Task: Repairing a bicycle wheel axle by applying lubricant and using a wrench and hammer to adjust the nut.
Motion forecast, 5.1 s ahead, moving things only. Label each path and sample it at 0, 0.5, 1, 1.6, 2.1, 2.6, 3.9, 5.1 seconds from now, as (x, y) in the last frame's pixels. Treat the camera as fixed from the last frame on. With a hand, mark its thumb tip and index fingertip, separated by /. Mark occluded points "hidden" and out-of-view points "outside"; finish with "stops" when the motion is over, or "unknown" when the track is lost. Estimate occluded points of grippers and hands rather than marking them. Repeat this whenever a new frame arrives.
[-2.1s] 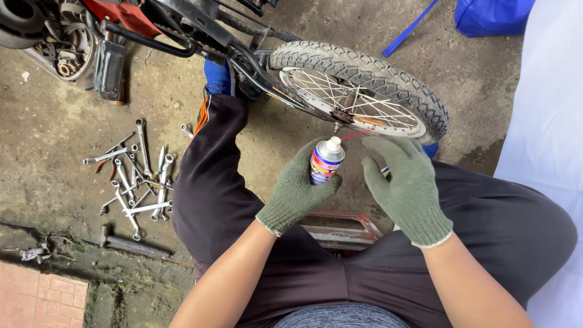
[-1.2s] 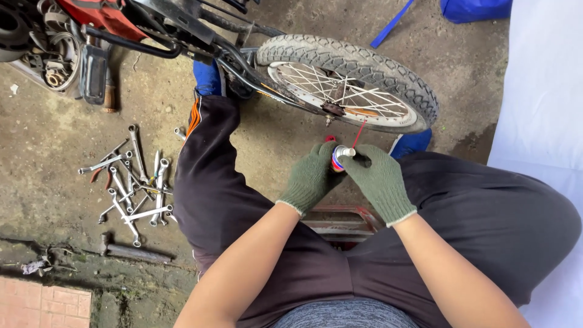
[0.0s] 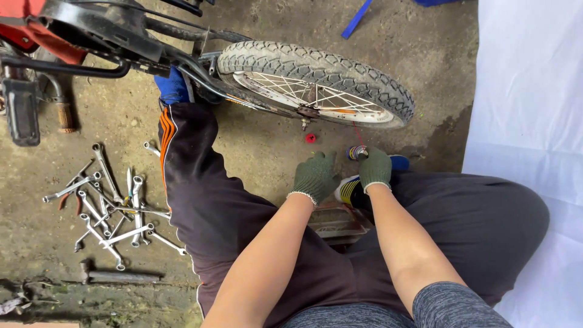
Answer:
lubricant spray can with red straw: (358, 153) (365, 153) (379, 100) (371, 93) (377, 91) stops
silver offset ring wrench: (154, 150) (154, 150) (154, 150) (154, 150) (154, 150) (154, 150) (172, 158) (113, 180)
left hand: (336, 176)/(331, 156) (337, 176)/(329, 175) (329, 176)/(319, 169) (312, 154)/(309, 150) (347, 153)/(344, 145) (357, 156)/(356, 149) (185, 175)/(183, 175) (134, 256)/(122, 221)
right hand: (364, 153)/(364, 158) (375, 150)/(376, 154) (387, 105)/(390, 109) (375, 102)/(389, 89) (408, 75)/(409, 87) (409, 121)/(413, 122) (337, 178)/(339, 166) (173, 218)/(150, 181)

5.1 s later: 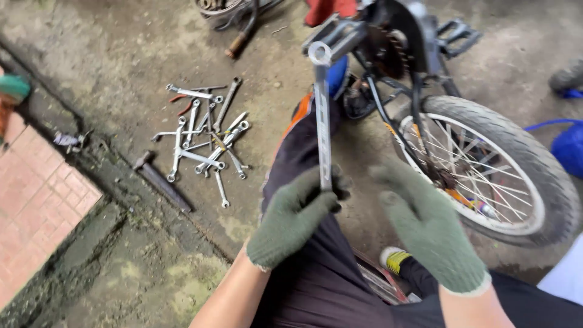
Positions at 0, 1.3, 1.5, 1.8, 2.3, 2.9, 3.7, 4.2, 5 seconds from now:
silver offset ring wrench: (323, 132) (432, 231) (442, 230) (442, 228) (441, 224) (425, 223) (401, 167) stops
left hand: (332, 204)/(340, 172) (435, 208)/(446, 201) (409, 190)/(414, 176) (406, 195)/(410, 185) (401, 207)/(400, 197) (431, 233)/(447, 221) (420, 160)/(418, 178) (424, 160)/(419, 182) (436, 167)/(427, 173)
right hand: (388, 202)/(386, 162) (435, 242)/(435, 229) (446, 232)/(449, 225) (445, 226)/(446, 230) (443, 220)/(443, 216) (428, 237)/(434, 229) outside outside (554, 221)/outside

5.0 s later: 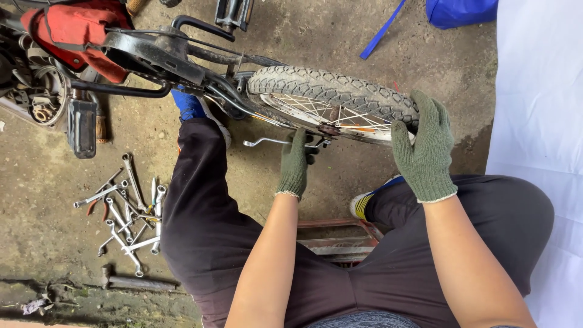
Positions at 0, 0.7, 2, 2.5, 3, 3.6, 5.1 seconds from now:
rusty hammer with dark handle: (138, 283) (138, 283) (135, 294) (81, 318) (342, 192) (372, 195) (321, 182)
left hand: (304, 128)/(306, 135) (242, 182)/(249, 161) (154, 285)/(162, 289) (136, 325)/outside (348, 297)/(342, 285) outside/(401, 319) (248, 161)/(251, 150)
right hand: (397, 124)/(415, 91) (381, 131)/(399, 92) unknown

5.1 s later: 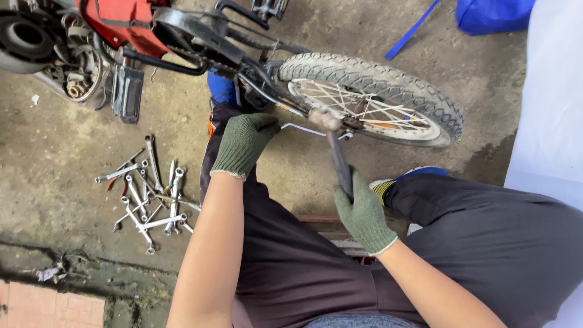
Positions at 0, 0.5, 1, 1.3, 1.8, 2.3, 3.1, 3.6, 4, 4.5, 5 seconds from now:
silver offset ring wrench: (312, 131) (312, 133) (310, 134) (309, 133) (311, 134) (314, 135) (313, 135) (304, 128) (291, 133) (371, 167) (377, 161)
rusty hammer with dark handle: (338, 157) (326, 161) (329, 165) (328, 164) (332, 164) (339, 161) (341, 165) (443, 156) (473, 147) (526, 165) (540, 167)
left hand: (273, 130)/(276, 121) (275, 130)/(277, 122) (287, 111)/(283, 116) (283, 108)/(280, 117) (281, 109)/(279, 119) (282, 107)/(281, 118) (293, 111)/(287, 121) (304, 119)/(298, 120) (304, 124)/(299, 119) (407, 171)/(395, 174) (410, 164)/(400, 162)
right hand: (333, 186)/(342, 170) (322, 187)/(332, 175) (327, 189)/(336, 178) (328, 188)/(337, 175) (331, 190)/(342, 175) (335, 187)/(344, 178) (337, 194)/(347, 184) (415, 184)/(426, 171) (431, 181)/(441, 174) (458, 182)/(469, 182) (477, 183)/(499, 169)

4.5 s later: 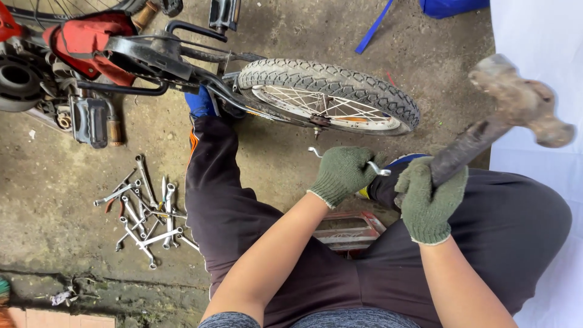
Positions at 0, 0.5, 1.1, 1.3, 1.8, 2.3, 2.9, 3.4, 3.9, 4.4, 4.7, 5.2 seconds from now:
silver offset ring wrench: (349, 160) (354, 150) (353, 150) (353, 148) (350, 151) (349, 154) (349, 152) (351, 146) (349, 144) (354, 141) (354, 142) (353, 151)
rusty hammer with dark handle: (475, 140) (489, 140) (473, 141) (455, 148) (405, 151) (400, 152) (397, 150) (401, 137) (399, 137) (402, 133) (404, 131) (411, 140)
left hand: (375, 160)/(364, 164) (379, 153)/(371, 152) (379, 155)/(368, 157) (376, 150)/(367, 151) (374, 158)/(365, 158) (376, 163)/(363, 162) (363, 157)/(358, 152) (347, 153)/(356, 139) (339, 151)/(348, 140) (327, 137)/(314, 135) (317, 132)/(313, 135) (315, 133)/(312, 135)
right hand: (416, 165)/(425, 164) (434, 164)/(451, 147) (417, 165)/(431, 151) (411, 168)/(417, 158) (384, 160)/(403, 160) (377, 163)/(396, 162) (376, 162)/(393, 166) (376, 151)/(397, 152) (377, 150)/(396, 150) (383, 145)/(396, 149) (383, 148)/(396, 150) (378, 157)/(401, 157)

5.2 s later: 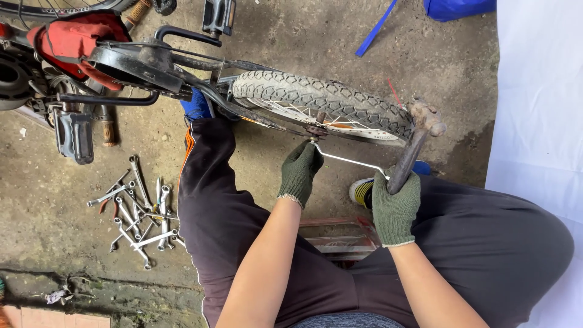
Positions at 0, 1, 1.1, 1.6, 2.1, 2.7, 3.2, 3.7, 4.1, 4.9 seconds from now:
rusty hammer with dark handle: (411, 153) (414, 157) (415, 158) (421, 232) (401, 220) (435, 242) (433, 238) (407, 239) (419, 244) (421, 231)
left hand: (313, 143)/(309, 143) (323, 141)/(313, 141) (327, 143)/(315, 142) (325, 142)/(329, 139) (318, 137)/(326, 135) (316, 137)/(325, 134) (317, 139)/(326, 137) (304, 140)/(322, 133) (299, 138)/(322, 137) (306, 129)/(320, 128)
right hand: (376, 169)/(400, 169) (375, 176)/(396, 175) (382, 175)/(397, 174) (404, 264)/(427, 245) (390, 254)/(405, 247) (407, 273)/(436, 261) (404, 268)/(424, 261) (391, 267)/(406, 266) (392, 271)/(411, 266) (394, 260)/(415, 264)

